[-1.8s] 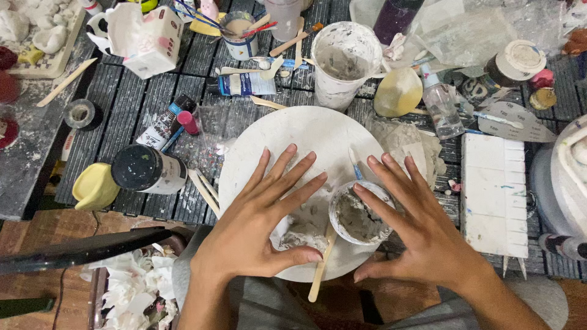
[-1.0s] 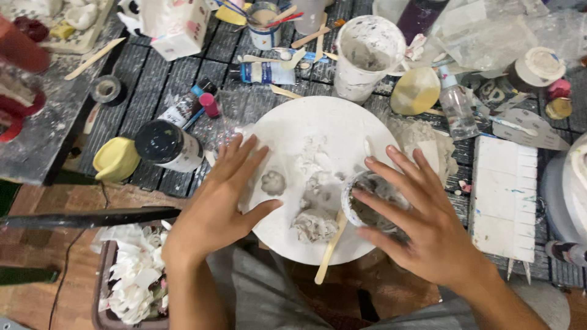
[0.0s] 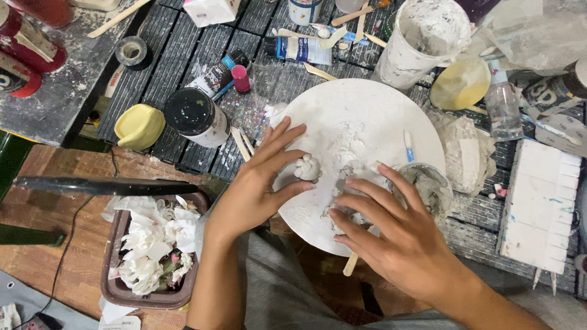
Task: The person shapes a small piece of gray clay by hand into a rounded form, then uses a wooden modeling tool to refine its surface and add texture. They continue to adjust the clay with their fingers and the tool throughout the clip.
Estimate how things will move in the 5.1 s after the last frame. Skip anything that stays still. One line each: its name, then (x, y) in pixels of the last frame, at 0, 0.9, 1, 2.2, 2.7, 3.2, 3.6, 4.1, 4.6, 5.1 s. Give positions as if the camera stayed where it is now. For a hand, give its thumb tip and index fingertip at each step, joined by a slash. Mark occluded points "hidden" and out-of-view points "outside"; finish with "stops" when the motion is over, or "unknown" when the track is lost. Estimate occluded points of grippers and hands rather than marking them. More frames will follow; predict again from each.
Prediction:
small rounded gray clay figurine: (307, 168) (326, 187) (326, 185) (310, 187) (314, 191) (312, 178) (305, 172) (307, 178) (307, 182) (298, 211)
left hand: (311, 190)/(307, 157) (330, 209)/(334, 164) (332, 206)/(334, 165) (333, 214)/(305, 161) (323, 228)/(320, 164) (320, 203)/(319, 151) (314, 193)/(310, 147) (316, 197)/(317, 152) (321, 198)/(315, 158) (311, 228)/(307, 187)
right hand: (339, 245)/(334, 219) (344, 249)/(341, 224) (344, 248)/(340, 220) (346, 245)/(342, 220) (366, 249)/(339, 213) (361, 256)/(345, 223) (382, 268)/(386, 210) (435, 261)/(448, 221) (415, 235)/(411, 206) (351, 182)/(347, 170)

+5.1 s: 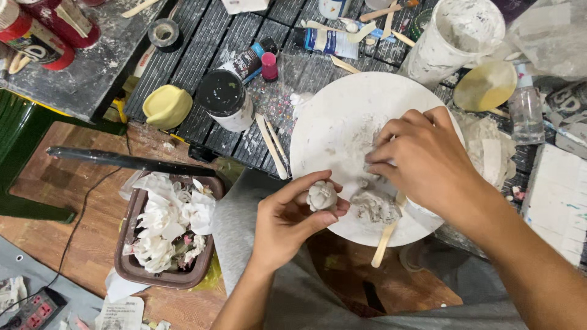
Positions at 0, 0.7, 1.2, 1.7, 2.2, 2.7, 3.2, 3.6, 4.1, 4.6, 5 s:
small rounded gray clay figurine: (322, 195) (322, 201) (319, 197) (322, 195) (317, 180) (322, 158) (318, 156) stops
large rough lump of gray clay: (375, 205) (375, 205) (375, 205) (375, 205) (375, 205) (375, 205) (375, 205) (395, 184) (416, 206) (430, 213) (428, 212)
left hand: (331, 214)/(330, 173) (332, 224)/(332, 179) (330, 217)/(328, 175) (333, 217)/(330, 175) (332, 200)/(324, 159) (333, 170)/(326, 139) (330, 171)/(323, 138) (392, 232)/(385, 155) (414, 273)/(421, 211) (413, 248)/(421, 208) (407, 238)/(412, 208)
right hand: (372, 173)/(369, 161) (381, 163)/(372, 152) (379, 158)/(373, 133) (385, 172)/(380, 156) (441, 160)/(439, 143) (361, 227)/(361, 199) (357, 228)/(348, 197) (420, 188)/(413, 144) (416, 232)/(420, 178) (419, 235)/(439, 188) (419, 235)/(437, 189)

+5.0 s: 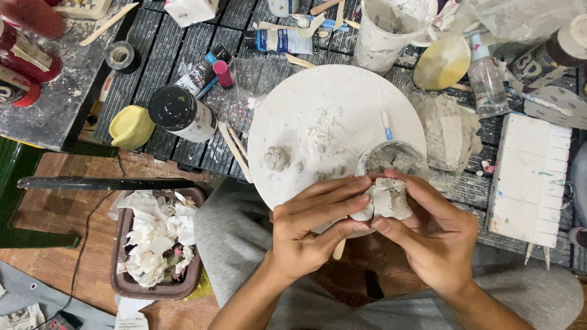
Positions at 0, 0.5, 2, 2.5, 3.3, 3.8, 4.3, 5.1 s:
large rough lump of gray clay: (384, 200) (363, 176) hidden hidden hidden hidden (337, 127) (337, 127)
small pinch of gray clay: hidden hidden (349, 147) (351, 132) (346, 138) (343, 123) (333, 112) (349, 137)
left hand: (364, 228)/(364, 198) (335, 185)/(340, 170) (340, 160)/(338, 141) (332, 151)/(331, 127) (340, 147)/(345, 123) (337, 135)/(337, 114) (322, 120)/(312, 106) (349, 148)/(354, 135)
right hand: (382, 223)/(395, 175) (363, 196)/(371, 150) (348, 164)/(351, 131) (362, 146)/(359, 124) (363, 144)/(360, 128) (351, 129)/(351, 110) (344, 119)/(340, 101) (345, 144)/(349, 119)

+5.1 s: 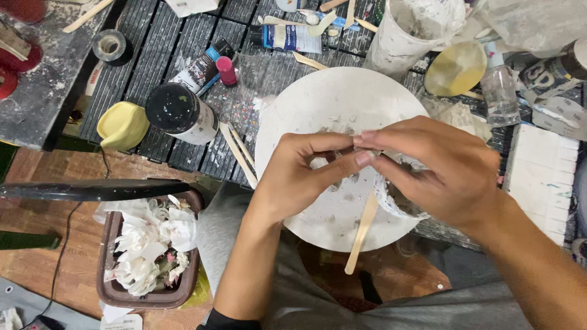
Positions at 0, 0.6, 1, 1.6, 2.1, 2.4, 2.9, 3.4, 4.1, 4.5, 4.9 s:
small pinch of gray clay: (365, 151) (371, 178) (375, 180) (395, 156) (406, 165) (409, 177) (415, 200) (423, 229) (436, 245) (434, 244) (440, 255)
left hand: (363, 162)/(369, 147) (361, 185)/(369, 163) (358, 186)/(366, 174) (328, 134)/(326, 112) (367, 166)/(375, 146) (400, 217)/(413, 183) (439, 236)/(456, 208) (437, 242)/(445, 214) (443, 261)/(460, 228) (444, 254)/(455, 228) (430, 256)/(441, 240)
right hand: (362, 160)/(371, 136) (373, 185)/(371, 166) (375, 197)/(376, 175) (401, 170)/(390, 142) (412, 167)/(391, 158) (421, 200)/(407, 196) (422, 211)/(400, 204) (429, 250)/(432, 217) (439, 234)/(431, 218) (443, 240)/(438, 225) (429, 278)/(459, 243)

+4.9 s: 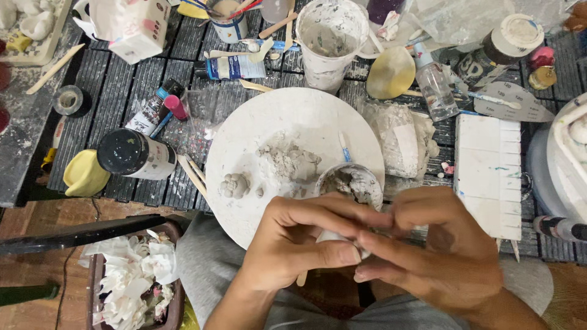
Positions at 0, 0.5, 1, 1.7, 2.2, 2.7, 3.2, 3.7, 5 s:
small pinch of gray clay: (360, 249) (371, 267) (370, 252) (372, 226) (373, 241) (370, 239) (371, 242) (366, 233) (369, 228)
left hand: (354, 252)/(358, 236) (363, 268)/(369, 260) (359, 251)/(367, 238) (360, 232)/(367, 221) (354, 234)/(368, 229) (354, 234)/(364, 223) (362, 243)/(369, 234) (351, 228)/(366, 220) (362, 233)/(367, 220)
right hand: (359, 273)/(368, 235) (369, 270)/(379, 252) (365, 263)/(373, 235) (370, 246)/(376, 209) (368, 253)/(374, 226) (367, 243)/(381, 230) (370, 243)/(382, 239) (372, 244)/(376, 232) (376, 234)/(382, 221)

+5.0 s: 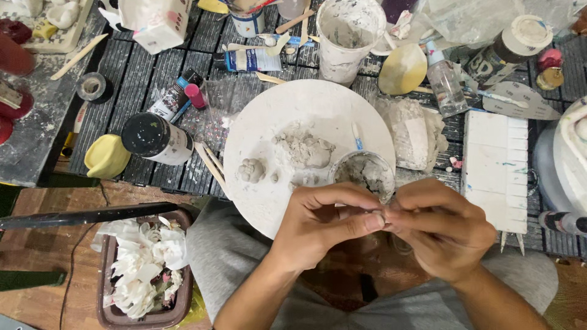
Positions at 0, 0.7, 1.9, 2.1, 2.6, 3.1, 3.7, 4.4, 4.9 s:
small pinch of gray clay: (381, 218) (370, 215) (292, 180) (293, 182) (304, 197) (354, 228) (387, 248) (403, 270) (400, 276)
left hand: (373, 222)/(378, 211) (362, 213)/(370, 210) (276, 168)/(301, 179) (283, 171)/(302, 180) (297, 201)/(311, 187) (347, 234)/(352, 217) (375, 246)/(381, 237) (376, 252)/(383, 255) (390, 275)/(394, 268)
right hand: (387, 224)/(393, 211) (378, 221)/(384, 208) (313, 173)/(307, 147) (315, 180)/(311, 149) (323, 181)/(308, 140) (352, 241)/(364, 223) (384, 257)/(397, 244) (397, 273)/(409, 262) (396, 285)/(406, 270)

